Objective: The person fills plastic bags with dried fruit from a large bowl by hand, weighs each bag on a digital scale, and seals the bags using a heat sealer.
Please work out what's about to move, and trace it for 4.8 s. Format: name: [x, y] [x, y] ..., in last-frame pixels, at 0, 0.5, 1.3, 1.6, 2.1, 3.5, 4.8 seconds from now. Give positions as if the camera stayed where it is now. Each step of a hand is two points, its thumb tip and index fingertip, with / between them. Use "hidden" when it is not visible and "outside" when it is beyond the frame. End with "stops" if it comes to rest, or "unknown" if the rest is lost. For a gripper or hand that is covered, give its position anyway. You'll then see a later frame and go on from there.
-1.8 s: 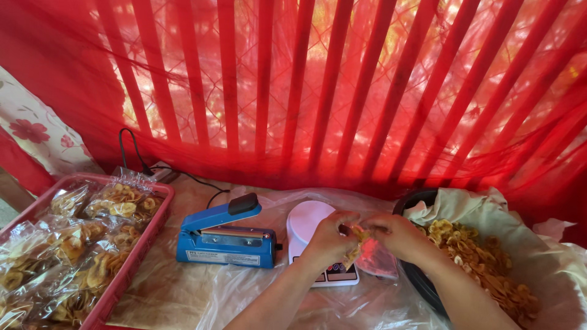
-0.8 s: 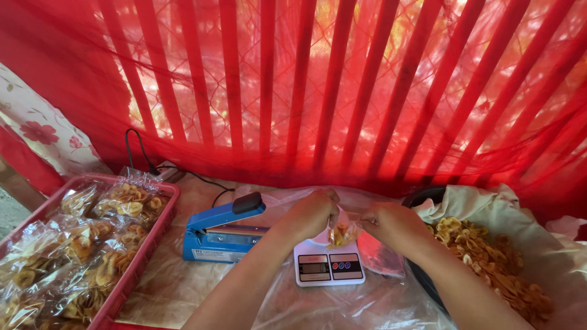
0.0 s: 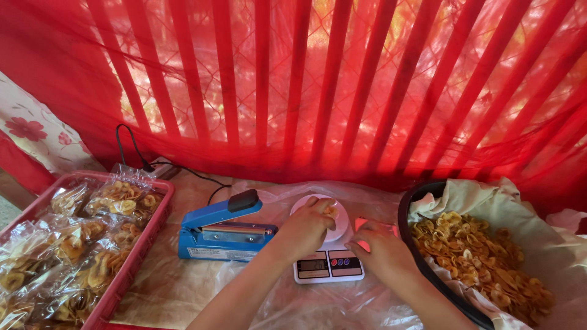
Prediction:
clear bag of dried fruit chips: [329, 212] [324, 216] [324, 216] [331, 237] [333, 233] [344, 254] [340, 274]
left hand: [323, 229]/[332, 229] [312, 239]/[327, 229] [309, 235]/[311, 223] [317, 236]/[312, 226] [321, 217]/[314, 217] [345, 265]/[339, 241] [318, 259]/[323, 261]
right hand: [350, 247]/[355, 240] [412, 230]/[404, 221] [346, 232]/[339, 220] [357, 234]/[357, 230] [361, 230]/[362, 204] [355, 253]/[355, 239] [361, 259]/[354, 253]

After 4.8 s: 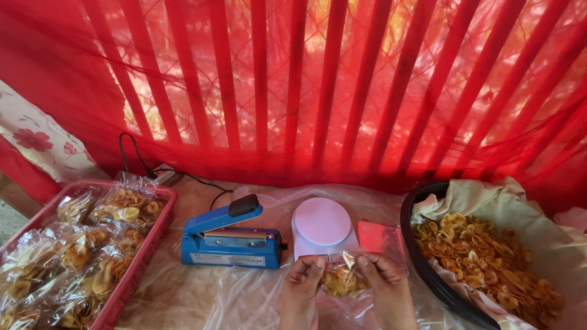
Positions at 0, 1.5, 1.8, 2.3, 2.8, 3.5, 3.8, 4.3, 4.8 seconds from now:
clear bag of dried fruit chips: [342, 276] [340, 260] [341, 261] [345, 268] [337, 262] [351, 273] [344, 264] [324, 254] [318, 257]
left hand: [319, 262]/[324, 263] [333, 263]/[333, 253] [340, 271]/[337, 252] [339, 274]/[339, 255] [322, 243]/[339, 248] [342, 261]/[347, 257] [327, 249]/[342, 251] [303, 241]/[319, 240] [284, 239]/[295, 234]
right hand: [363, 261]/[356, 255] [357, 241]/[347, 238] [361, 248]/[354, 243] [360, 253]/[352, 250] [361, 258]/[355, 249] [365, 254]/[360, 250] [367, 250]/[360, 243] [347, 234]/[333, 232] [336, 232]/[326, 233]

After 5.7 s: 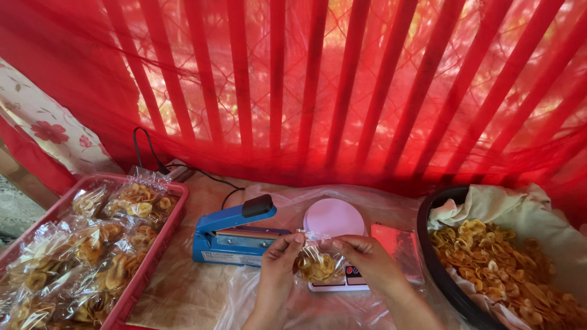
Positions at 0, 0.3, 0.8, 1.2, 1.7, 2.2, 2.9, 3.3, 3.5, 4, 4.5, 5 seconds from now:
clear bag of dried fruit chips: [319, 260] [327, 218] [300, 223] [277, 227] [249, 232] [247, 232] [250, 217] [250, 217] [248, 217] [255, 231] stops
left hand: [298, 238]/[305, 238] [258, 245]/[266, 238] [232, 262]/[233, 249] [242, 247]/[238, 235] [234, 245]/[229, 239] [240, 245]/[231, 232] [240, 243]/[236, 239] [240, 245]/[231, 238] stops
right hand: [338, 242]/[326, 243] [331, 199]/[328, 198] [258, 245]/[244, 230] [264, 249]/[247, 235] [267, 252]/[257, 240] [274, 251]/[267, 241] [267, 230]/[262, 210] [271, 236]/[266, 217] [267, 232]/[261, 214] [274, 234]/[278, 195] [272, 248]/[262, 236] [289, 218]/[285, 201]

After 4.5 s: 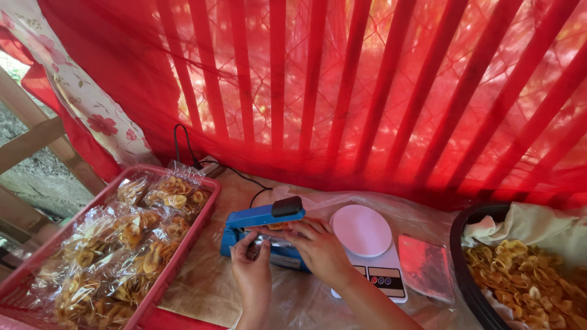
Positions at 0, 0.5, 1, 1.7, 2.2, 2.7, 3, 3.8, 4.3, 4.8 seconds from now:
clear bag of dried fruit chips: [276, 229] [280, 228] [276, 213] [276, 213] [277, 213] [276, 210] [276, 213] [276, 213] [275, 213] [271, 233]
left hand: [266, 240]/[257, 232] [265, 238]/[257, 230] [265, 239]/[255, 233] [263, 243]/[254, 239] [286, 246]/[285, 241] [281, 248]/[280, 244] [258, 247]/[264, 250] [272, 243]/[277, 248] [271, 244]/[278, 249] [268, 237]/[277, 243]
right hand: [296, 246]/[286, 233] [314, 218]/[311, 201] [295, 234]/[291, 216] [299, 239]/[294, 221] [300, 238]/[294, 222] [298, 238]/[293, 223] [302, 238]/[293, 225] [305, 236]/[294, 224] [303, 241]/[291, 223] [291, 226]/[279, 215]

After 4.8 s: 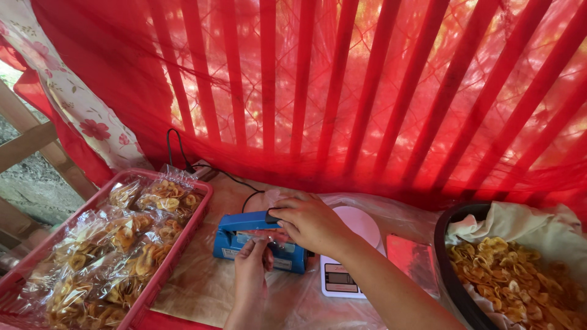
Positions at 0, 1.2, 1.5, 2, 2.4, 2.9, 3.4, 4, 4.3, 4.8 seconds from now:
clear bag of dried fruit chips: [266, 233] [272, 216] [271, 217] [272, 218] [272, 217] [272, 217] [285, 228] [340, 266] [336, 272] [336, 278]
left hand: [263, 237]/[271, 243] [262, 242]/[269, 247] [266, 243]/[269, 251] [267, 243]/[269, 249] [267, 243]/[270, 249] [267, 241]/[268, 250] [278, 238]/[280, 244] [321, 248]/[319, 241] [318, 252]/[327, 256] [329, 272]/[333, 267]
right hand: [284, 225]/[273, 215] [296, 241]/[283, 228] [296, 241]/[283, 229] [295, 241]/[282, 230] [295, 240]/[282, 229] [295, 239]/[282, 229] [304, 249]/[309, 198] [359, 251]/[339, 255] [356, 264]/[339, 261] [351, 276]/[338, 271]

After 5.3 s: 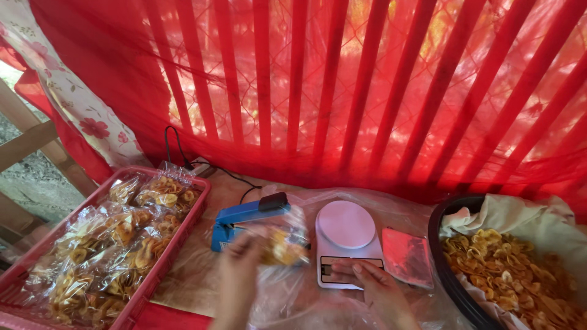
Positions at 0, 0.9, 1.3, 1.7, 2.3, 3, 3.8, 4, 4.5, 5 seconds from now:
clear bag of dried fruit chips: [280, 242] [155, 206] stops
empty clear plastic bag: hidden [400, 254] [404, 268] [405, 262] [404, 265] [406, 281] [390, 280] [392, 280] [363, 279] [380, 265]
left hand: [260, 236]/[267, 231] [317, 265]/[319, 247] [355, 297]/[363, 288] [392, 296]/[397, 284] [376, 291]/[394, 258] [382, 273]/[383, 278] [365, 264]/[364, 276] [370, 267]/[361, 277] [360, 263]/[358, 277] [372, 267]/[368, 261]
right hand: [359, 268]/[345, 265] [402, 287]/[401, 274] [416, 311]/[408, 292] [408, 292]/[403, 271] [422, 298]/[420, 285] [446, 273]/[436, 266] [424, 269]/[414, 263] [418, 266]/[411, 258] [367, 284]/[373, 273] [400, 269]/[394, 253]

